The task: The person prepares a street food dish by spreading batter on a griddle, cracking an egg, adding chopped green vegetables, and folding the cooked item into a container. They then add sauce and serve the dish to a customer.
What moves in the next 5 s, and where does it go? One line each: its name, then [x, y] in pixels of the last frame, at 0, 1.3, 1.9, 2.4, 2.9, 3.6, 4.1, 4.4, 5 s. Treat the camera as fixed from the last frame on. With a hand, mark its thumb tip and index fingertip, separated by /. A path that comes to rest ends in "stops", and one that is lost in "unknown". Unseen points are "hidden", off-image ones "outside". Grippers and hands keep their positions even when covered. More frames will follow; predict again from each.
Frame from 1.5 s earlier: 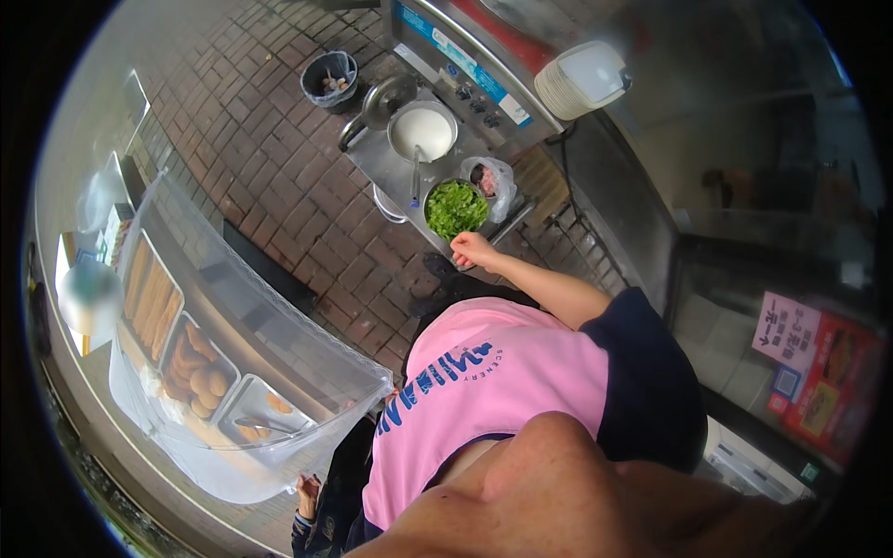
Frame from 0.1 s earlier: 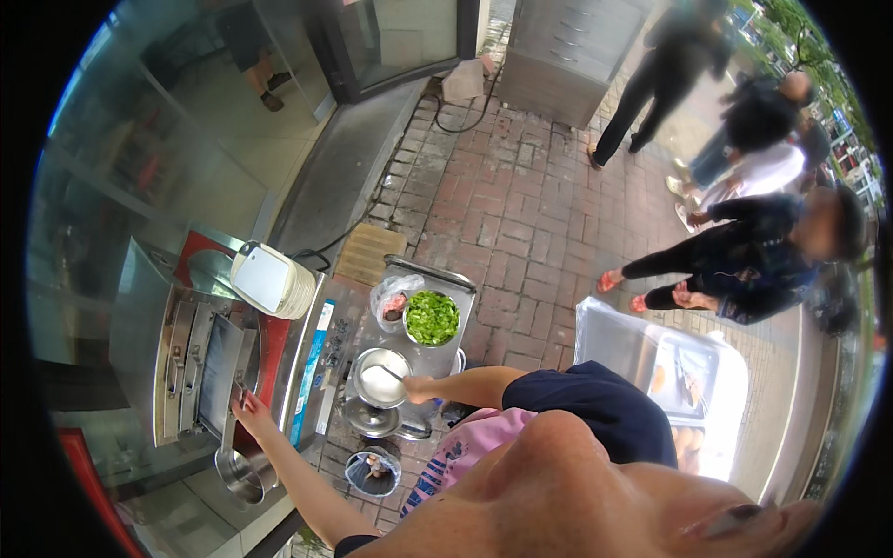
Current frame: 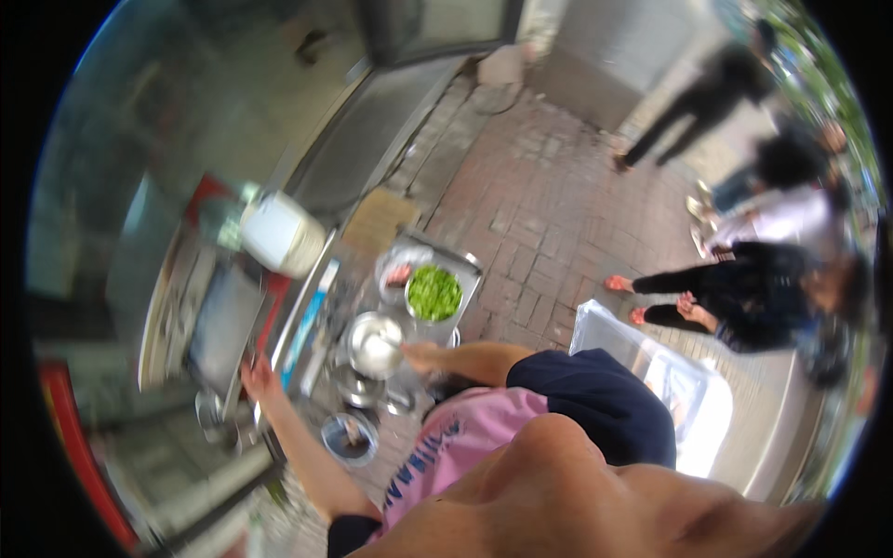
rectangular metal steamer tray: [226, 329] [310, 383] [308, 499] [291, 536] [274, 511] [330, 448] [312, 392] [314, 377] [310, 375]
metal ladle with blue handle tip: [395, 349] [407, 354] [398, 349] [394, 363] [395, 365] [397, 368] [403, 367] [390, 380] [349, 388]
left hand: [248, 355]/[247, 343] [355, 442]/[353, 437] [330, 551]/[332, 549] [291, 543]/[287, 549] [292, 543]/[291, 549] [362, 512]/[360, 511] [362, 441]/[359, 444] [368, 421]/[365, 419] [377, 405]/[376, 400]
right hand: [406, 346]/[412, 351] [413, 356]/[419, 358] [412, 358]/[417, 356] [414, 365]/[419, 365] [413, 366]/[420, 367] [424, 359]/[430, 361] [433, 363]/[440, 362] [427, 379]/[430, 376] [401, 410]/[391, 395]

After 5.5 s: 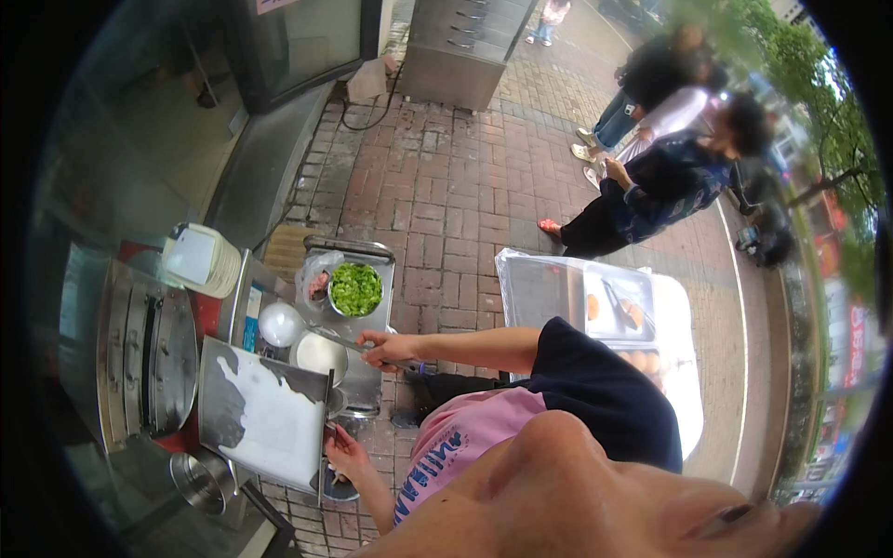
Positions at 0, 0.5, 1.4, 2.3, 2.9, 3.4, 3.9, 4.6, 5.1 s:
rectangular metal steamer tray: [264, 416] [258, 421] [256, 413] [238, 442] [240, 461] [263, 423] [265, 418] [265, 411] [265, 405]
metal ladle with blue handle tip: [328, 335] [339, 367] [358, 346] stops
egg: hidden hidden hidden hidden hidden [283, 267] [260, 264] [250, 413] [257, 454]
left hand: [329, 438]/[325, 429] [326, 457]/[324, 443] [307, 429]/[311, 415] [310, 517]/[303, 495] [319, 524]/[320, 511] [334, 464]/[333, 453] [339, 446]/[337, 435] [341, 423]/[338, 422] [345, 413]/[342, 413]
right hand: [362, 359]/[359, 350] [358, 395]/[346, 378] [621, 422]/[602, 423] [367, 358]/[366, 352] [372, 350]/[371, 348] [281, 252]/[278, 258] [249, 255]/[250, 263] [247, 421]/[236, 404] [263, 456]/[250, 455]

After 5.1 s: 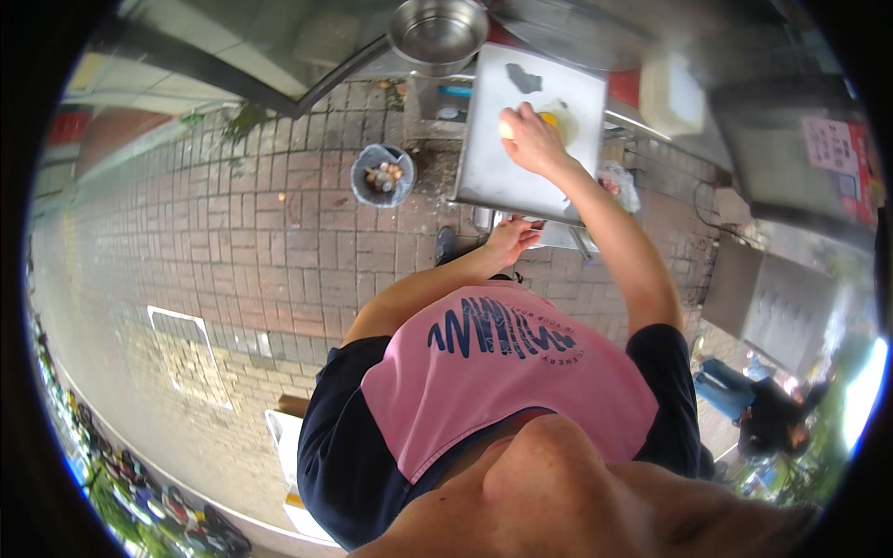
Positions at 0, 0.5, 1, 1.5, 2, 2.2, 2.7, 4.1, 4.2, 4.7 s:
rectangular metal steamer tray: [533, 134] [527, 138] [507, 131] [519, 129] [515, 130] [515, 131] [517, 132] [529, 135] stops
metal ladle with blue handle tip: [578, 241] [578, 241] [538, 213] [564, 205] [592, 227] [611, 230] [572, 185] [592, 201] [595, 193] [616, 203]
left hand: [528, 225]/[527, 221] [515, 226]/[516, 218] [478, 208]/[486, 205] [481, 204]/[496, 198] [479, 209]/[489, 202] [480, 211]/[488, 204] [498, 217]/[505, 206] [521, 223]/[524, 213] stops
right hand: [505, 134]/[505, 117] [608, 161]/[614, 153] [540, 215]/[535, 216] [552, 240]/[558, 220] [589, 261]/[588, 248] [601, 276]/[601, 258] [565, 239]/[567, 222] [594, 255]/[593, 234] [597, 249]/[594, 228] [615, 263]/[614, 241]

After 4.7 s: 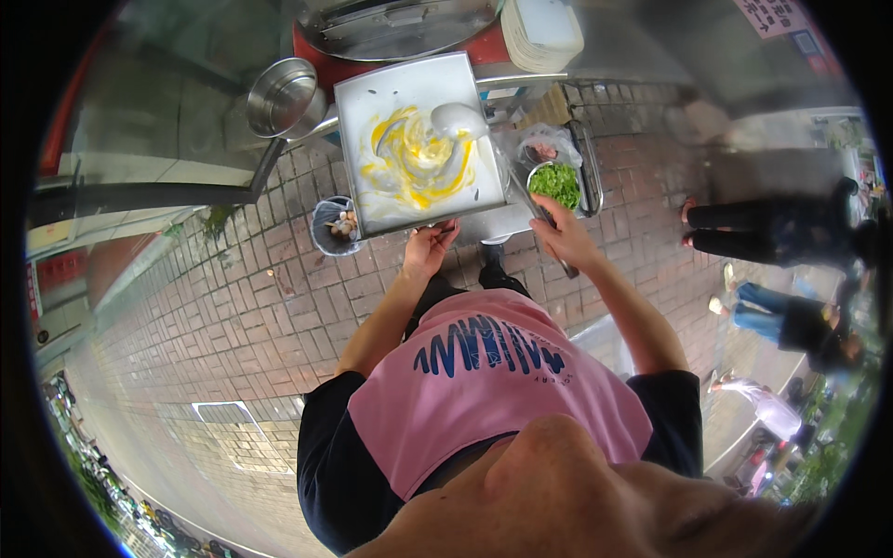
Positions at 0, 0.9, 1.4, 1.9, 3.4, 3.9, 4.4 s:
rectangular metal steamer tray: [419, 145] [421, 164] [426, 160] [421, 158] [410, 48] [403, 20] hidden
metal ladle with blue handle tip: [508, 172] [452, 159] [433, 133] [512, 123] [517, 209] [505, 203] [499, 192]
left hand: [438, 231]/[442, 215] [437, 259]/[438, 243] [436, 253]/[439, 238] [431, 249]/[437, 234] [408, 103]/[420, 96] [399, 6]/[403, 18] [393, 19]/[400, 16]
right hand: [535, 235]/[531, 211] [513, 205]/[500, 180] [479, 172]/[472, 150] [542, 188]/[541, 165] [525, 241]/[523, 229] [507, 230]/[511, 216] [506, 224]/[512, 206]

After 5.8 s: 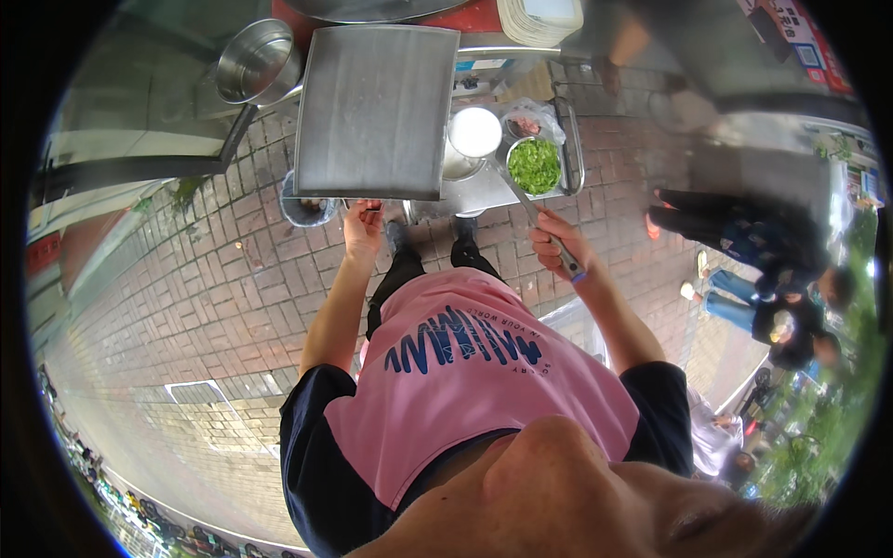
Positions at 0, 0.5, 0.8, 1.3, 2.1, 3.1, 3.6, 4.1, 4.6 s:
rectangular metal steamer tray: [375, 113] [389, 114] [387, 112] [381, 113] [363, 123] [381, 115] [381, 134] [410, 117] [414, 111]
metal ladle with blue handle tip: [511, 183] [468, 173] [470, 156] [488, 178] [505, 178] stops
handful of chopped greens: hidden hidden hidden hidden hidden [531, 163] [551, 150] [554, 124] [387, 80]
left hand: [365, 202]/[366, 201] [404, 202]/[405, 193] [399, 202]/[399, 193] [375, 206]/[377, 198] [353, 220]/[354, 213] [384, 215]/[387, 206] [394, 234]/[397, 225] [428, 207]/[431, 200] [435, 203]/[439, 193]
right hand: [542, 216]/[536, 209] [498, 229]/[489, 207] [494, 228]/[492, 201] [483, 218]/[488, 203] [514, 174]/[509, 166] [527, 165]/[524, 156] [546, 156]/[547, 150] [549, 135]/[549, 127] [394, 66]/[393, 62]

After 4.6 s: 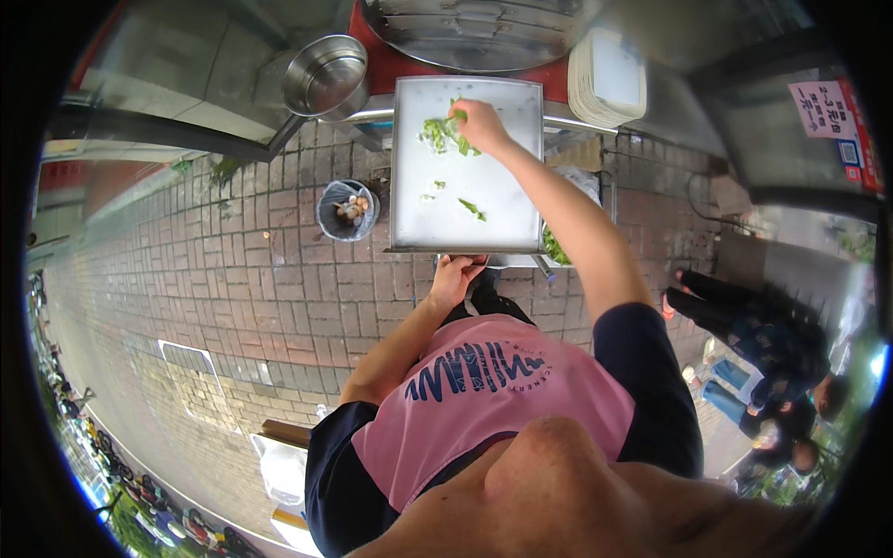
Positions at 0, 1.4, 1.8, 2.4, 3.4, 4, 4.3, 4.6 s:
handful of chopped greens: [449, 131] [464, 124] [467, 120] [455, 119] [468, 121] [462, 122] [466, 123] [475, 116]
left hand: [469, 259]/[475, 251] [461, 259]/[468, 249] [456, 258]/[464, 246] [436, 262]/[443, 250] [456, 258]/[465, 252] [457, 259]/[465, 247] [460, 258]/[469, 247] [455, 269]/[463, 258]
right hand: [458, 118]/[458, 114] [547, 195]/[552, 196] [493, 206]/[497, 200] [548, 240]/[546, 230] [455, 191]/[450, 185] [534, 207]/[535, 203] [501, 192]/[493, 183] [498, 202]/[498, 197]

